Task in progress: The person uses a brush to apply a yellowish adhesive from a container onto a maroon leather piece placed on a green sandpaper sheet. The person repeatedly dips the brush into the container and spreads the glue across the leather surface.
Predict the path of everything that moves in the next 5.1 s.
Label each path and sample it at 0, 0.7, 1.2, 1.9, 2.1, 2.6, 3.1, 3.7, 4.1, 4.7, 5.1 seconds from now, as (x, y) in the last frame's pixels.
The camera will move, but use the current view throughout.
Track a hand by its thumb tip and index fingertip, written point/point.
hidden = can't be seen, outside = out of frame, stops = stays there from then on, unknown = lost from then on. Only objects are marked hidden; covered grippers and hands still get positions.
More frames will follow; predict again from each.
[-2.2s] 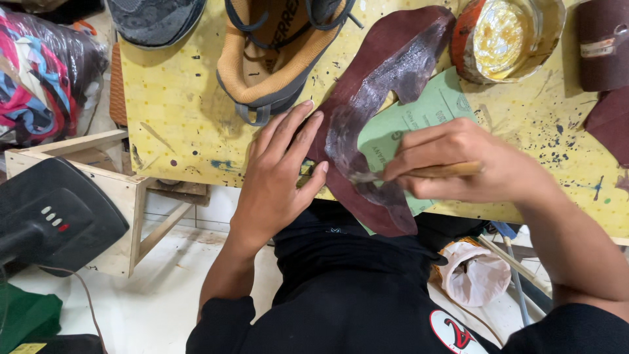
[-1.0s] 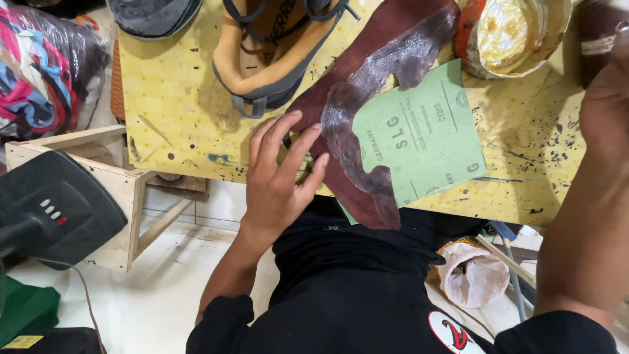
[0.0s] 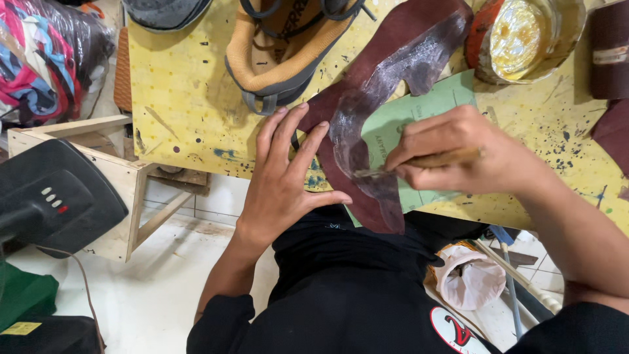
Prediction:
wooden-handled glue brush: (421, 163) (417, 178) (449, 187) (580, 72) (581, 61) (587, 66) (598, 73) (437, 167) (426, 167) (460, 210) (457, 198)
green sandpaper sheet: (421, 123) (421, 123) (421, 123) (421, 123) (421, 123) (421, 123) (421, 123) (421, 123) (421, 123) (421, 123) (434, 143)
left hand: (354, 202)/(325, 127) (353, 212)/(326, 124) (351, 200)/(330, 123) (352, 175)/(326, 167) (351, 170)/(335, 175) (365, 204)/(346, 162) (361, 195)/(345, 157) (357, 205)/(345, 150) (356, 209)/(346, 150) (358, 199)/(346, 149) (378, 189)/(347, 142)
right hand: (399, 166)/(389, 174) (395, 181)/(382, 185) (433, 200)/(420, 206) (554, 53)/(551, 55) (571, 79)/(561, 80) unknown

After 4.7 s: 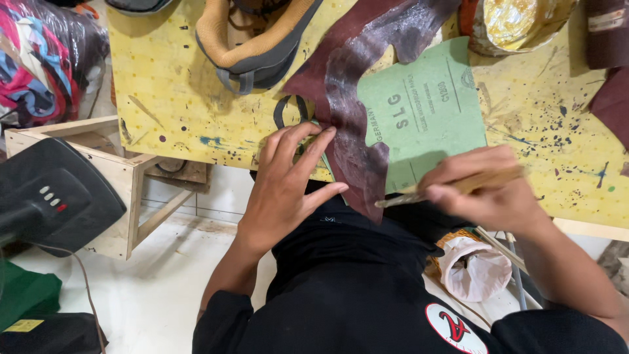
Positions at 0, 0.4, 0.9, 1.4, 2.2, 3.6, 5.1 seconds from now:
wooden-handled glue brush: (450, 188) (447, 176) (472, 177) (443, 158) (481, 169) (474, 216) (481, 212)
curved maroon leather piece: (336, 87) (336, 86) (338, 84) (339, 87) (377, 100) (355, 115) (356, 115)
left hand: (347, 183)/(333, 131) (367, 171)/(333, 123) (362, 171)/(334, 123) (363, 176)/(335, 128) (356, 180)/(343, 146) (374, 199)/(368, 215) (377, 199)/(371, 217)
right hand: (427, 187)/(423, 189) (427, 180)/(422, 178) (444, 179)/(438, 183) (430, 166)/(424, 152) (457, 171)/(447, 165) (450, 211)/(446, 205) (464, 203)/(460, 198)

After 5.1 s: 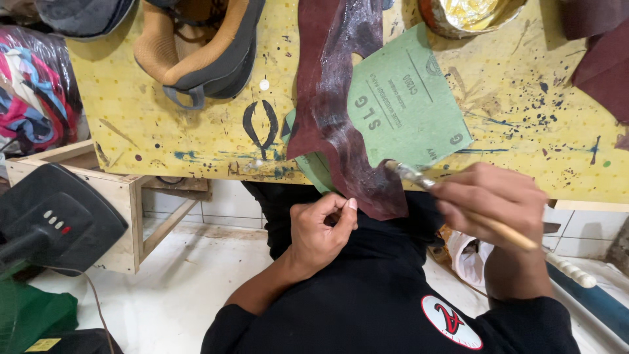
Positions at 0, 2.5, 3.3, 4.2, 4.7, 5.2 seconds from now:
wooden-handled glue brush: (459, 205) outside (486, 176) (487, 164) (507, 166) (503, 160)
curved maroon leather piece: (325, 116) (343, 135) stops
left hand: (354, 199)/(351, 218) (360, 182)/(360, 166) stops
right hand: (441, 197)/(437, 192) outside/(563, 27) (462, 168)/(459, 168) (450, 155)/(453, 148) (461, 151)/(461, 150) (460, 151)/(460, 149)

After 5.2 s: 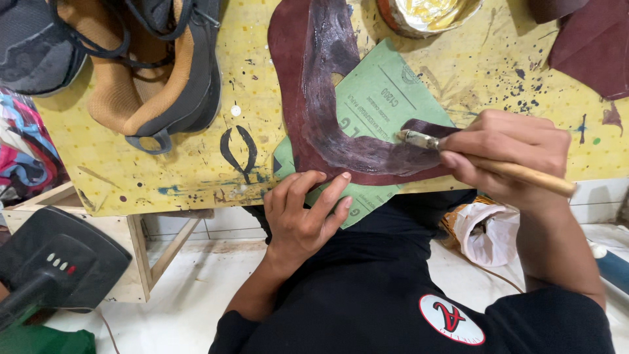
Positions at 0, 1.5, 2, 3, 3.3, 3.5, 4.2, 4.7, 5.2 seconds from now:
wooden-handled glue brush: (485, 162) (572, 24) outside (491, 182) (458, 200) (461, 199) (438, 205) (523, 188) (549, 74)
curved maroon leather piece: (323, 152) (325, 151) (322, 153) (328, 149) (326, 148) (324, 148) (322, 149) (321, 149) (364, 181)
green sandpaper sheet: (371, 122) (371, 122) (371, 122) (371, 122) (371, 122) (371, 122) (371, 122) (371, 122) (392, 142)
left hand: (347, 192)/(347, 177) (347, 195)/(346, 178) (343, 199)/(344, 180) (342, 189)/(345, 178) (342, 188)/(344, 178) (342, 188)/(345, 178) (341, 188)/(343, 176) (332, 196)/(329, 177) (349, 232)/(346, 210)
right hand: (440, 158)/(441, 154) (535, 3)/(524, 6) outside (450, 155)/(450, 163) (429, 179)/(431, 179) (435, 178)/(434, 182) (406, 186)/(411, 181) (515, 173)/(508, 167) (548, 79)/(541, 63)

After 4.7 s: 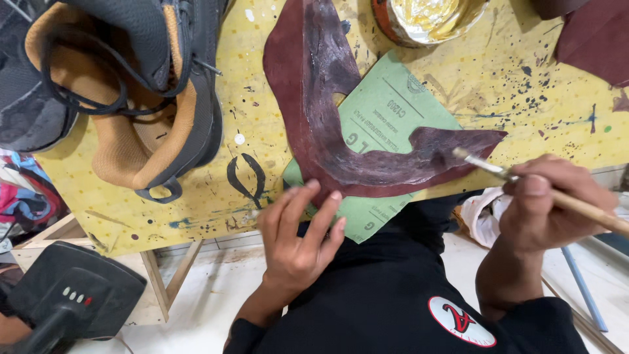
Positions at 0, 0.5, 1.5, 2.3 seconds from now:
wooden-handled glue brush: (541, 191) (561, 77) outside (413, 94)
curved maroon leather piece: (330, 169) (379, 200) (370, 201) (369, 202)
green sandpaper sheet: (377, 132) (402, 157) (394, 161) (394, 161)
left hand: (346, 215)/(341, 197) (368, 253)/(363, 231) (313, 154)/(290, 120) (307, 155)/(284, 120)
right hand: (531, 177)/(521, 168) (562, 85)/(550, 65) outside/(515, 19) (367, 109)/(369, 108)

